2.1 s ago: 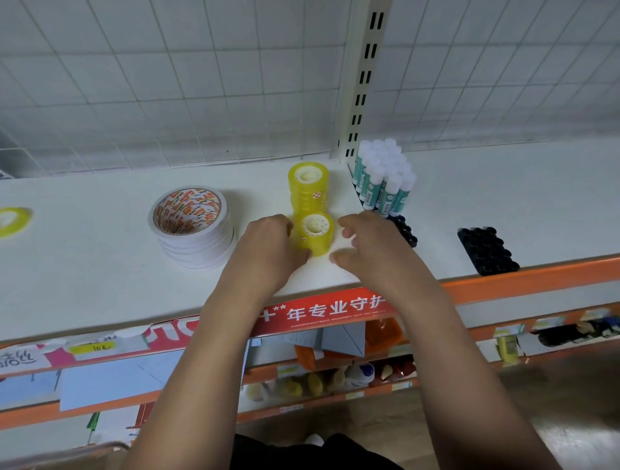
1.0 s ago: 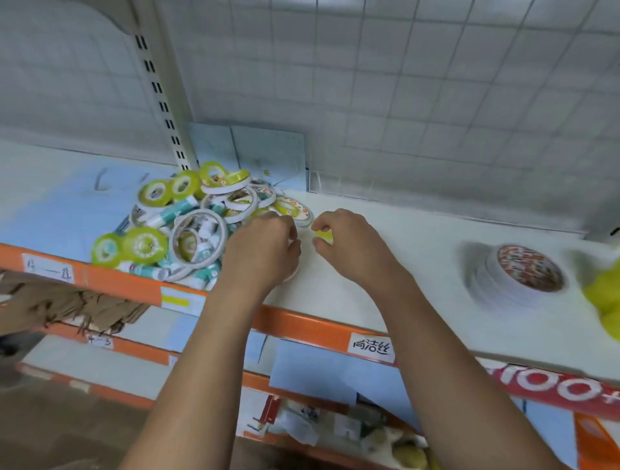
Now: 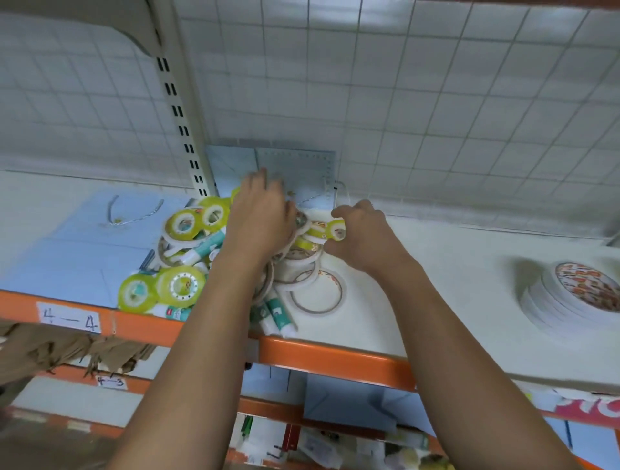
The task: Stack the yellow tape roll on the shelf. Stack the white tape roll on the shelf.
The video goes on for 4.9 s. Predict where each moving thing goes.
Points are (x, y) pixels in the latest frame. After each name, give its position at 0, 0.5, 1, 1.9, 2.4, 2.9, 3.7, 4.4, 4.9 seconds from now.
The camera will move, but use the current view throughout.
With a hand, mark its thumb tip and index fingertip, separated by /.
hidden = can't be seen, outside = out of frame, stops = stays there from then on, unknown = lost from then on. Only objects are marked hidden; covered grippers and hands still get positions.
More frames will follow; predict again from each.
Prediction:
small yellow tape roll: (336, 230) (329, 230) (418, 250) outside outside outside hidden hidden hidden
small yellow tape roll: (275, 203) (280, 202) (388, 230) outside outside outside outside stops
thin white tape roll: (260, 279) (260, 279) (260, 279) (260, 279) (260, 279) (260, 279) (260, 279) (260, 279) (251, 264)
left hand: (288, 202)/(275, 180) (275, 205)/(275, 202) (400, 245)/(394, 214) outside outside outside outside (331, 289)/(319, 278) (275, 290)/(240, 242)
right hand: (326, 244)/(334, 218) (317, 243)/(318, 212) (410, 268)/(411, 234) outside outside outside outside (360, 278)/(349, 264) (280, 259)/(270, 248)

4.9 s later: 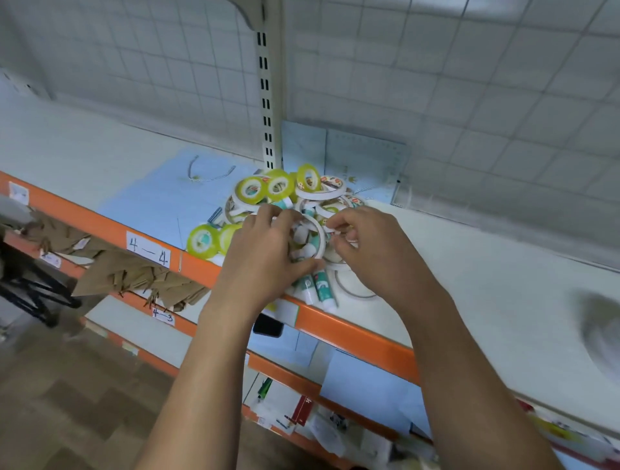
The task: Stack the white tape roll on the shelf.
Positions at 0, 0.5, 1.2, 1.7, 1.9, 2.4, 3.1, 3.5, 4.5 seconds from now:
thin white tape roll: (305, 235) (302, 223) (285, 207) (298, 208) (333, 213) (536, 275) outside outside outside
thin white tape roll: (322, 187) (320, 189) (324, 180) (339, 195) (384, 207) outside outside outside outside
left hand: (323, 264)/(299, 214) (320, 243)/(299, 196) (301, 226)/(284, 184) (314, 228)/(297, 184) (348, 234)/(334, 190) (562, 315)/(555, 257) outside outside outside
right hand: (334, 236)/(327, 223) (320, 196)/(322, 185) (296, 196)/(312, 159) (326, 211)/(329, 166) (365, 226)/(373, 181) (603, 319)/(616, 268) outside outside outside

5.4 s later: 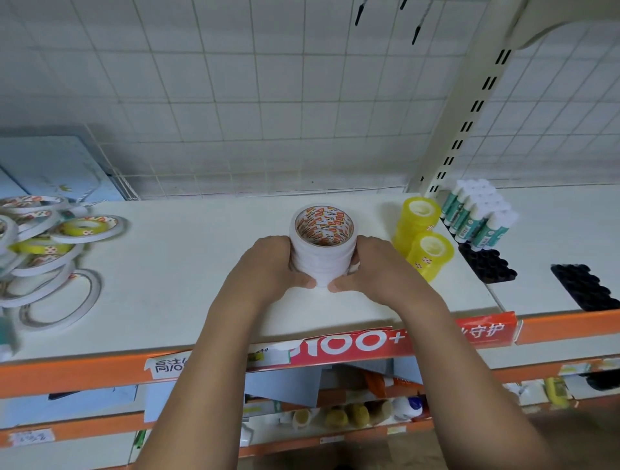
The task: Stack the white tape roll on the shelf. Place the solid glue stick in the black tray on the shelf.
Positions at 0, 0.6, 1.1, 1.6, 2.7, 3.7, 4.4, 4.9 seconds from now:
green and white glue stick: hidden hidden hidden hidden outside (295, 296) (581, 281) (569, 263)
green and white glue stick: outside outside outside hidden outside (285, 287) (486, 291) (478, 305)
left hand: (314, 285)/(301, 264) (314, 265)/(293, 254) (154, 308)/(136, 299) outside outside (268, 296)/(285, 276) (494, 291)/(503, 278) (506, 264)/(504, 255)
right hand: (327, 289)/(341, 259) (334, 266)/(351, 246) (188, 307)/(185, 294) outside outside (317, 294)/(309, 272) (524, 282)/(511, 263) (515, 273)/(507, 257)

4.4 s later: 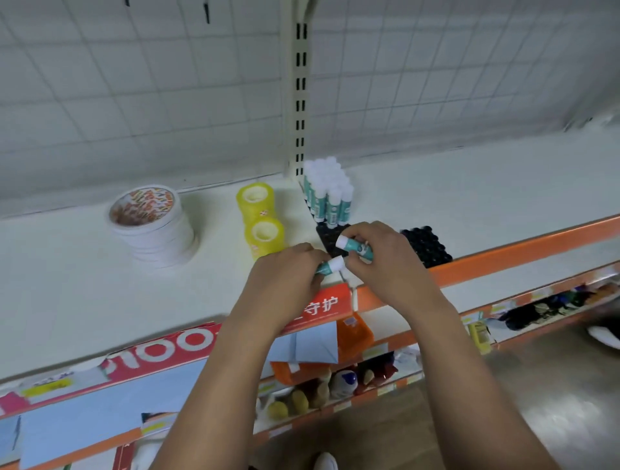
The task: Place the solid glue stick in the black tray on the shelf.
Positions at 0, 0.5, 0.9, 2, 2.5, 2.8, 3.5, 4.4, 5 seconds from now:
green and white glue stick: (355, 247) (345, 231) (357, 217) (351, 202) (347, 209) (356, 214) stops
green and white glue stick: (330, 266) (330, 281) (330, 281) (330, 281) (330, 281) (330, 281) (329, 255) (356, 209) (345, 213)
left hand: (322, 267)/(335, 252) (333, 239)/(333, 229) (334, 235)/(330, 230) (323, 224)/(324, 226) (331, 230)/(321, 232) (334, 248)/(323, 242) (338, 249)/(337, 248) (355, 249)/(354, 242) (325, 246)/(338, 239)
right hand: (352, 253)/(341, 236) (344, 245)/(338, 231) (345, 234)/(344, 206) (347, 239)/(338, 232) (349, 239)/(337, 230) (351, 251)/(338, 243) (348, 248)/(338, 240) (369, 202)/(370, 192) (353, 205)/(348, 193)

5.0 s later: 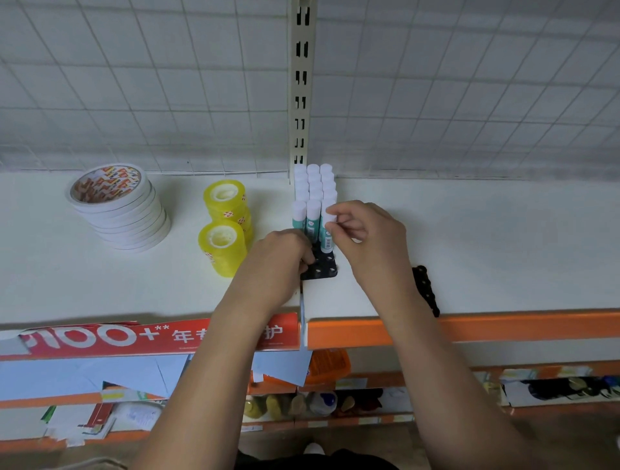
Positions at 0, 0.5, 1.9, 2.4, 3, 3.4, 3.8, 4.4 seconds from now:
green and white glue stick: hidden hidden outside outside outside outside outside (119, 351)
green and white glue stick: hidden hidden outside outside outside outside outside (102, 308)
left hand: (296, 264)/(314, 259) (298, 266)/(315, 264) outside outside outside outside outside (47, 330)/(61, 308)
right hand: (332, 226)/(329, 211) (333, 227)/(337, 209) outside outside outside outside outside (85, 361)/(88, 338)

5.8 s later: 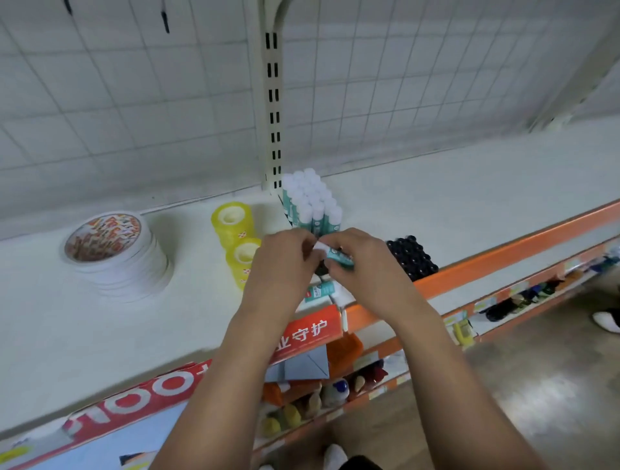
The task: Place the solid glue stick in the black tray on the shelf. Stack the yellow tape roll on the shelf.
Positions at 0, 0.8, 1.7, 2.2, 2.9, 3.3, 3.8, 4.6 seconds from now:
green and white glue stick: (334, 255) (323, 230) stops
green and white glue stick: (319, 291) (319, 291) (319, 291) (322, 284) (316, 249) (308, 233) (315, 230) (315, 233)
left hand: (320, 247)/(319, 248) (322, 220)/(323, 210) (326, 225)/(318, 200) (322, 283)/(326, 270) (315, 247)/(306, 229) (307, 233)/(306, 214) (315, 226)/(312, 210) (312, 246)/(303, 234)
right hand: (329, 260)/(317, 240) (338, 259)/(327, 250) (340, 258)/(327, 249) (342, 279)/(332, 266) (339, 253)/(330, 245) (333, 260)/(325, 252) stops

